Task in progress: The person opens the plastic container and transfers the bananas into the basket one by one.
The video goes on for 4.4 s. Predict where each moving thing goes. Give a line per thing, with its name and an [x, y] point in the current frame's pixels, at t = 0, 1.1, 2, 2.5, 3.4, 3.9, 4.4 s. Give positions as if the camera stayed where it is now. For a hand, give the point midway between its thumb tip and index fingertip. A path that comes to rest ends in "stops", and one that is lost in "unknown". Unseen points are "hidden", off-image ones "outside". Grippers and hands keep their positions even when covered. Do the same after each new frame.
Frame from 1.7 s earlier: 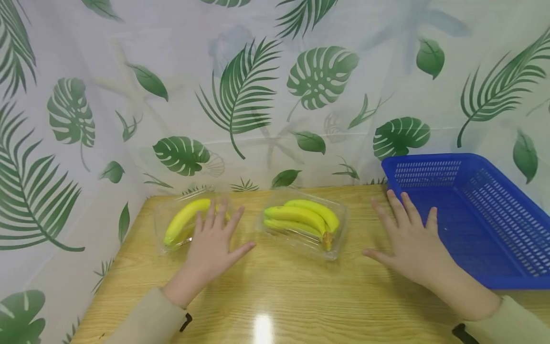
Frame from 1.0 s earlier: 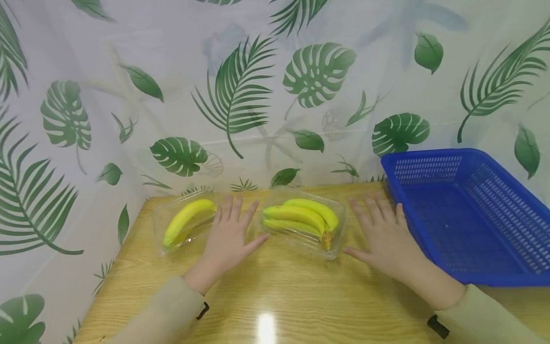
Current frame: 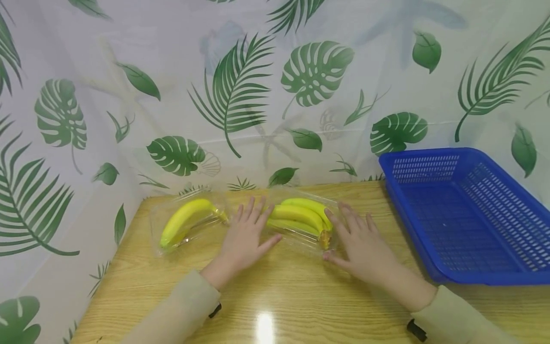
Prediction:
clear plastic clamshell container: [299, 223] [299, 225] [300, 236] stops
bunch of three yellow bananas: [298, 216] [298, 220] [300, 230] stops
left hand: [285, 215] [283, 231] [283, 248] [285, 254] [322, 254] [336, 247] [346, 242]
right hand: [329, 227] [333, 229] [338, 237] [339, 242] [344, 243] [354, 244] [362, 249]

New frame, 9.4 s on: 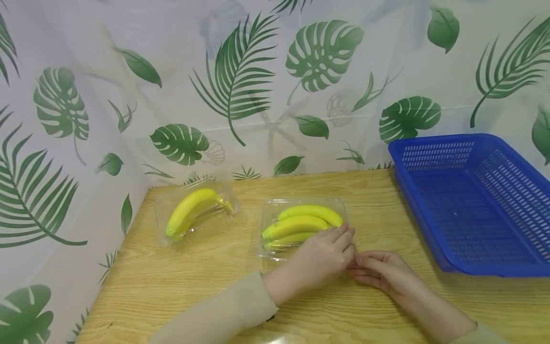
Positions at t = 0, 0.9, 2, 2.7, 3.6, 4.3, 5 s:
left hand: [352, 243] [354, 236] [319, 228] [296, 220] [282, 224] [282, 239] [283, 243]
right hand: [356, 252] [358, 251] [343, 262] [321, 268] [299, 260] [290, 257] [290, 255]

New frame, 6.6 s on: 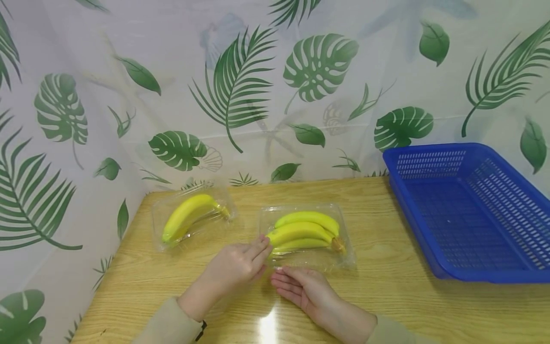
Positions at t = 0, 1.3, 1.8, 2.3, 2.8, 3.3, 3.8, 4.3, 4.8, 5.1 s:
left hand: [279, 248] [283, 245] [282, 246] [286, 247] [283, 244] [283, 243] [280, 237] [283, 241] [282, 231] [278, 222]

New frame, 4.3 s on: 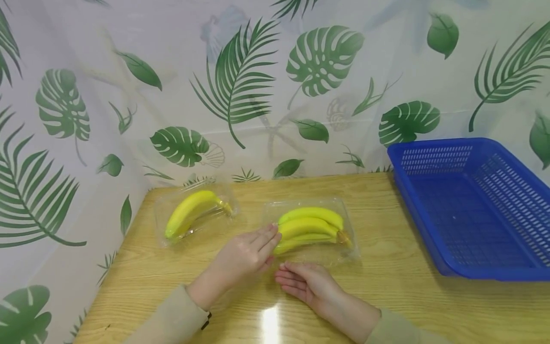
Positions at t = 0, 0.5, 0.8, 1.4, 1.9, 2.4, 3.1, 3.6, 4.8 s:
left hand: [286, 238] [285, 228] [281, 219] [280, 201] [278, 186] [278, 179] [277, 172] stops
right hand: [289, 258] [289, 257] [289, 256] [289, 256] [288, 258] [287, 260] [292, 262] [306, 250] [338, 223]

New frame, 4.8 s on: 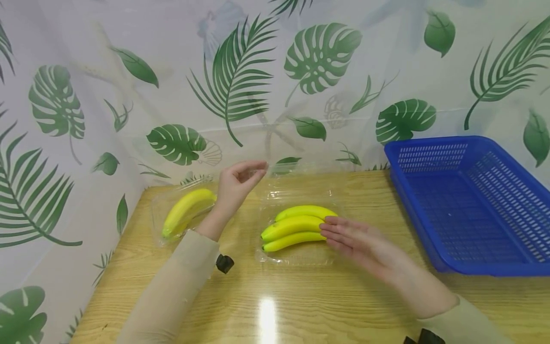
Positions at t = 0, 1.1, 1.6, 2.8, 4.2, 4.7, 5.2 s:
right hand: [335, 221] [348, 213] [349, 217] [341, 229] [336, 227] stops

